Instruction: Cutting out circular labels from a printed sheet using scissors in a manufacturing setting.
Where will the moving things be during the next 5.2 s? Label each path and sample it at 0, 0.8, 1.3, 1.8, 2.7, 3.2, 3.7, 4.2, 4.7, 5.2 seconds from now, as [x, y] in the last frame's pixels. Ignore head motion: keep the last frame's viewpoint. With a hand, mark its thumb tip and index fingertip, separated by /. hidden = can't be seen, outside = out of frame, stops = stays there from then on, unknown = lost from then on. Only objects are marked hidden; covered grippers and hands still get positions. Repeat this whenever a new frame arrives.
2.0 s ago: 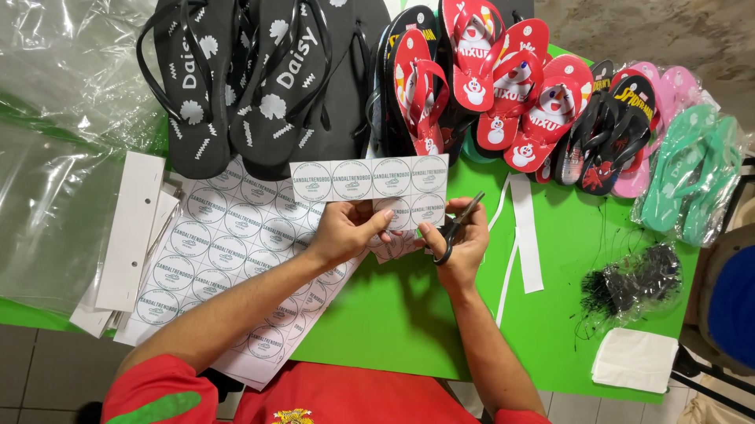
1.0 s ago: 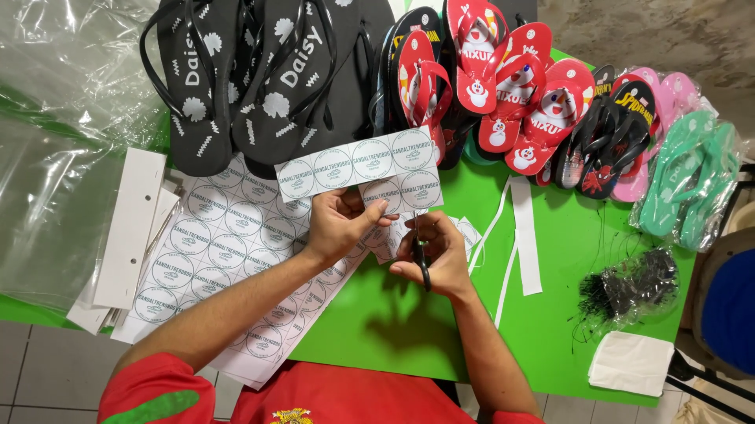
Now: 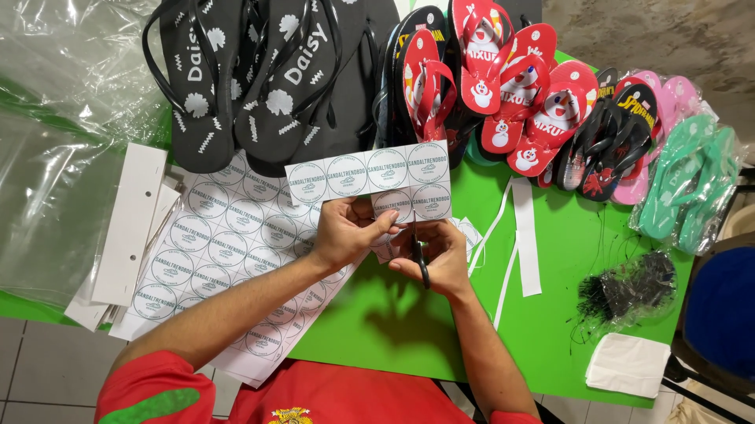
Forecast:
left hand: [401, 210]/[389, 223] [395, 214]/[392, 225] [394, 212]/[390, 227] [399, 215]/[388, 232] [394, 219]/[393, 233] [394, 218]/[390, 236] [401, 223]/[397, 237] [399, 222]/[396, 237] [402, 223]/[396, 238] [405, 227]/[398, 243]
right hand: [389, 264]/[402, 227] [392, 261]/[406, 222] [393, 260]/[406, 223] [393, 262]/[406, 225] [393, 262]/[410, 215] [393, 263]/[409, 218] [392, 264]/[409, 234] [390, 259]/[407, 241] [389, 258]/[405, 247] [392, 262]/[408, 235]

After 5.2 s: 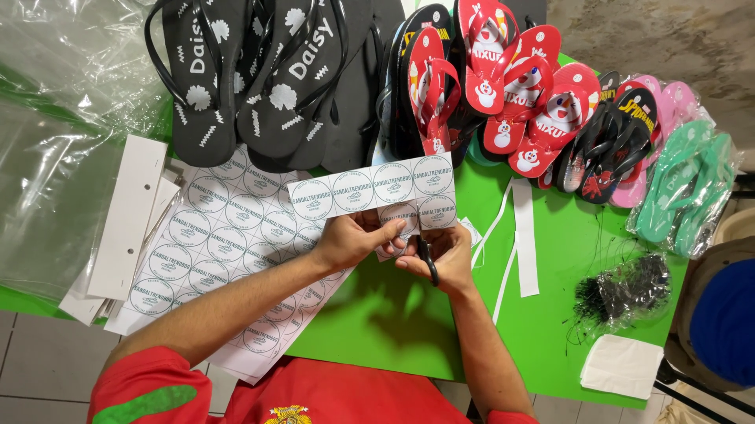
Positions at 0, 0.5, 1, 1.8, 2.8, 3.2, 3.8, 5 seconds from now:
black-handled scissors: [425, 251] [423, 250] [421, 250] [423, 250] [425, 252] [425, 251] [422, 255] [428, 275]
left hand: [408, 225]/[401, 241] [405, 226]/[400, 238] [379, 205]/[383, 227] [385, 210]/[386, 216] [387, 218]/[396, 223] [384, 218]/[394, 222] [382, 215]/[387, 217] [396, 208]/[389, 186]
right hand: [394, 260]/[411, 233] [394, 258]/[414, 234] [391, 258]/[411, 242] [395, 258]/[412, 234] [395, 257]/[412, 242] [393, 256]/[409, 244] [392, 268]/[407, 240] [401, 295]/[409, 254]

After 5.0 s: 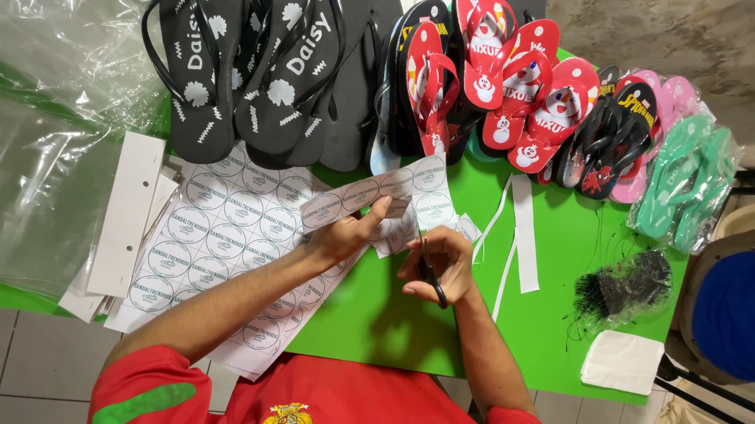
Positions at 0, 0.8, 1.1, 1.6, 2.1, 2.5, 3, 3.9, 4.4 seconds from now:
black-handled scissors: [427, 270] [460, 219] [448, 225] [443, 227] [452, 219] [428, 252] [426, 254] stops
strip of printed circular labels: [382, 192] [371, 196] [371, 194] [366, 176] [396, 156] [389, 154] stops
left hand: [394, 203]/[387, 182] [392, 202]/[380, 211] [397, 210]/[388, 211] [396, 221]/[383, 227] [401, 222]/[401, 205] [381, 209]/[389, 189] [394, 216]/[392, 197] [403, 224]/[392, 201] [402, 226]/[391, 200]
right hand: [400, 290]/[408, 249] [432, 212]/[464, 195] [418, 228]/[450, 201] [412, 235]/[440, 203] [428, 221]/[450, 198] [402, 272]/[411, 227] [404, 277]/[406, 238] [399, 277]/[400, 239] [399, 279]/[400, 239]

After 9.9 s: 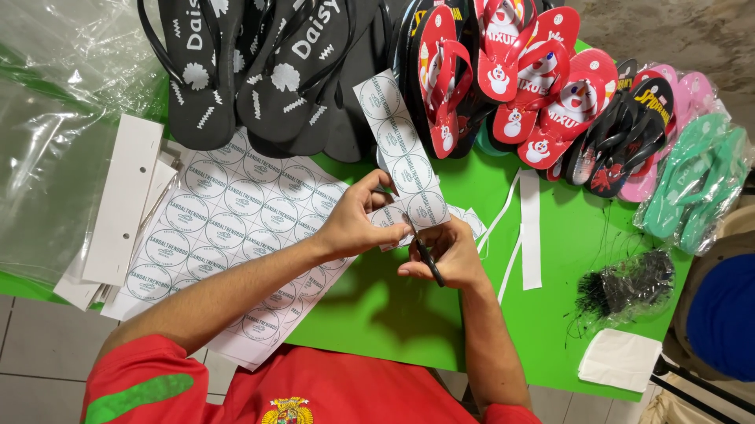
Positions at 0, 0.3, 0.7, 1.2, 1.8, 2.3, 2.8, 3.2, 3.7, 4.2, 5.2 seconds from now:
black-handled scissors: [425, 252] [425, 252] [424, 252] [424, 252] [425, 251] [422, 253] [422, 253] [424, 255] [433, 263] [463, 224] [461, 228]
strip of printed circular labels: [402, 152] [401, 157] [403, 155] [406, 160] [408, 159] [399, 163] [400, 164] [399, 165] [389, 156] [400, 166] [378, 182]
left hand: [407, 234]/[403, 199] [411, 239]/[407, 201] [409, 237]/[405, 200] [413, 241]/[407, 202] [404, 220]/[402, 196] [393, 200]/[392, 206] [395, 201]/[392, 208] [394, 202]/[392, 209] [387, 196]/[385, 200] [397, 206]/[393, 209] [399, 234]/[393, 228]
right hand: [398, 268]/[407, 225] [399, 271]/[410, 230] [397, 268]/[411, 232] [398, 269]/[412, 234] [396, 265]/[415, 236] [396, 268]/[412, 239] [398, 266]/[412, 239] [398, 270]/[411, 244] [411, 293]/[409, 219] [438, 239]/[464, 185] [430, 238]/[460, 189]

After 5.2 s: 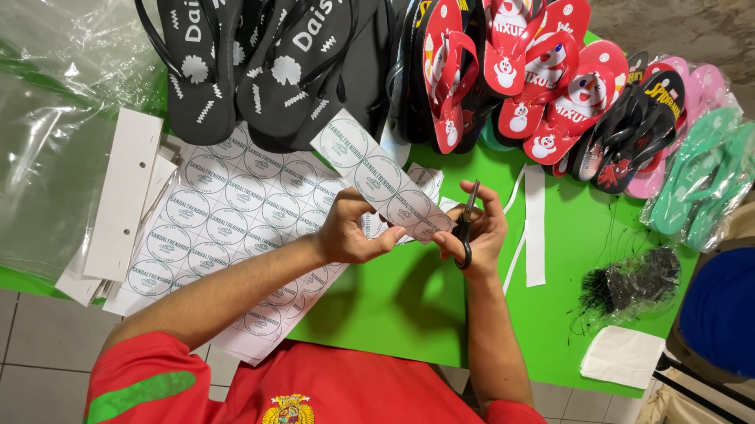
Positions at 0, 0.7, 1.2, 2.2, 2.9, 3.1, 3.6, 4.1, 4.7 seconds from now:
black-handled scissors: [465, 225] [465, 226] [473, 215] [413, 248] stops
strip of printed circular labels: [381, 178] [397, 193] [370, 211] [356, 196] [367, 200] [369, 205] stops
left hand: [402, 231]/[396, 225] [406, 246]/[412, 231] [416, 228]/[420, 218] [402, 212]/[393, 229] [412, 214]/[408, 224] [413, 217]/[411, 224] [416, 226]/[419, 233] [420, 228]/[422, 230] [419, 221]/[421, 235]
right hand: [434, 235]/[465, 184] [439, 243]/[456, 187] [445, 223]/[476, 180] [384, 268]/[397, 222] [385, 259]/[408, 218] [385, 261]/[410, 223] [384, 267]/[412, 228] stops

